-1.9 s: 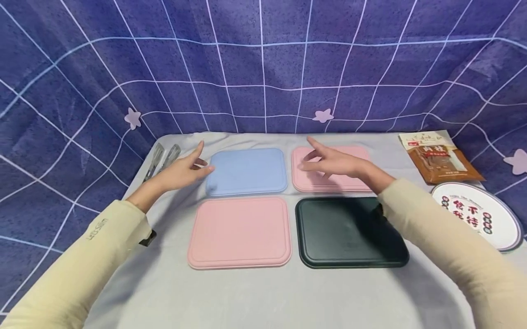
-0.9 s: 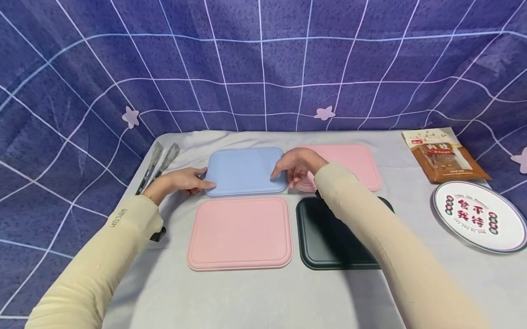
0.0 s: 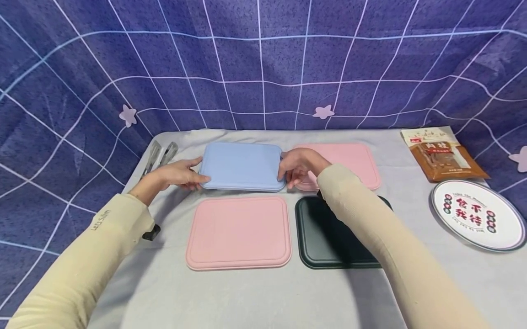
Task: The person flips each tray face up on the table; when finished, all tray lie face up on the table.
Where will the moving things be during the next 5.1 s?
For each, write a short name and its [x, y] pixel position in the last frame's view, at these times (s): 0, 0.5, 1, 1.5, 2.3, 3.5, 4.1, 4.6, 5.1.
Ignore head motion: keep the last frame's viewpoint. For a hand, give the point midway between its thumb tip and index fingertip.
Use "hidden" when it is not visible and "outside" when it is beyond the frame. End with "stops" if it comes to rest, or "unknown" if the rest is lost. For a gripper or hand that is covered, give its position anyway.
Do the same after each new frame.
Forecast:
light blue tray: [242, 166] [242, 163] [242, 161] [243, 156] [249, 149] [267, 149] [281, 145] [289, 137] [265, 143]
left hand: [200, 167] [200, 160] [201, 154] [204, 146] [214, 133] [242, 121] [255, 134] [218, 152] [211, 154]
right hand: [277, 166] [276, 165] [277, 165] [277, 164] [277, 163] [242, 105] [266, 100] [309, 103] [296, 116]

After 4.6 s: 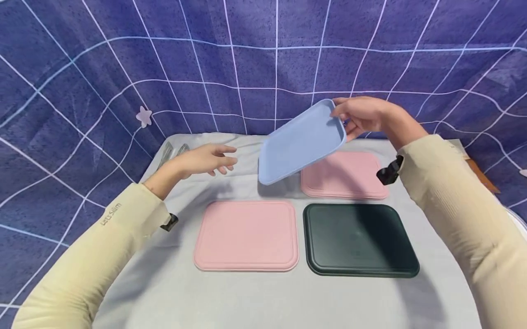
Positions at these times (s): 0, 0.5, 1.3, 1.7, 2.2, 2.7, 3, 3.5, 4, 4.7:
light blue tray: [301, 143] [277, 147] [256, 150] [254, 158] [252, 166] stops
left hand: [232, 155] [224, 156] [206, 149] [206, 155] [207, 164] [208, 171] [209, 173] [209, 174] [209, 174] [214, 150]
right hand: [322, 110] [308, 123] [295, 142] [292, 157] [287, 164] [285, 166] [286, 167] [286, 169] [286, 169] [306, 162]

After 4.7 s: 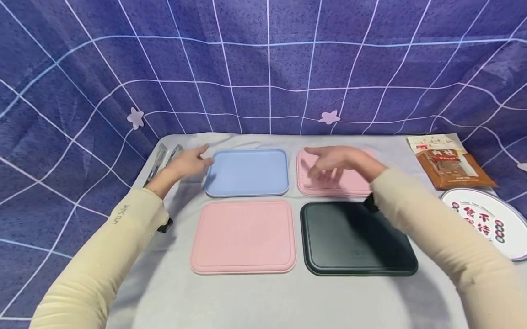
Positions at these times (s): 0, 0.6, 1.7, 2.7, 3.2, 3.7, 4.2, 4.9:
pink tray: [338, 173] [338, 173] [341, 170] [347, 158] [350, 154] [355, 156] [357, 159] [365, 154]
left hand: [207, 151] [282, 158] [296, 176] [313, 149] [320, 140] [325, 139] [328, 136] [342, 143]
right hand: [302, 161] [379, 169] [375, 173] [376, 172] [372, 167] [336, 114] [321, 129] [341, 109]

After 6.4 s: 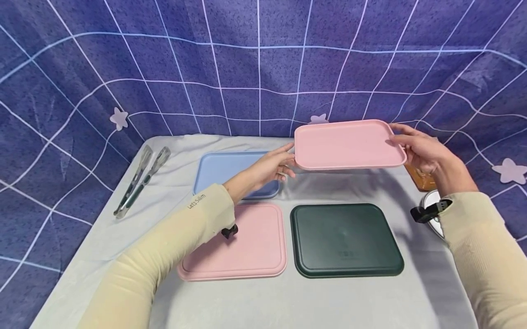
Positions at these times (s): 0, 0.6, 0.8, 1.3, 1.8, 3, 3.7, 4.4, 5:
pink tray: [349, 144] [334, 164] [331, 166] [328, 170] [327, 171] [328, 172] stops
left hand: [289, 149] [286, 161] [284, 165] [284, 172] [284, 172] [285, 174] [261, 166] [183, 227] [180, 240]
right hand: [379, 133] [372, 160] [368, 165] [364, 171] [361, 171] [362, 171] [358, 165] [273, 236] [270, 245]

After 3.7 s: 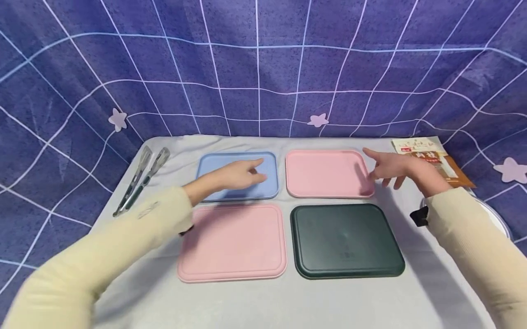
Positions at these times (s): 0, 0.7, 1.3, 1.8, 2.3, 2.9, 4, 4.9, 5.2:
pink tray: [234, 241] [234, 241] [233, 241] [231, 240] [229, 230] [230, 222] [241, 214] [251, 213] [253, 214]
left hand: [261, 166] [182, 228] [179, 242] [176, 237] [176, 222] [183, 212] [206, 201] [229, 207] [231, 209]
right hand: [359, 165] [273, 238] [269, 247] [272, 240] [277, 234] [274, 234] [274, 232] [224, 164] [226, 164]

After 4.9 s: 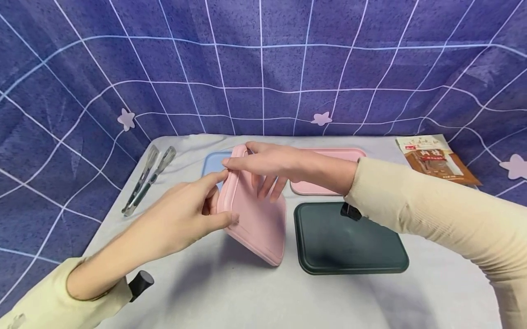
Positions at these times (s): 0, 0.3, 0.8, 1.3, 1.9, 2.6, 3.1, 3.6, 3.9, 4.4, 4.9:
pink tray: [254, 208] [256, 209] [263, 208] [293, 203] [294, 209] [260, 212] [239, 220] [232, 224] [233, 227] [236, 229] [236, 232]
left hand: [234, 201] [235, 202] [246, 201] [253, 208] [217, 216] [198, 209] [182, 210] [178, 214] [182, 217] [186, 220] [186, 223]
right hand: [229, 161] [230, 160] [241, 164] [280, 158] [315, 166] [298, 182] [283, 204] [277, 211] [277, 215] stops

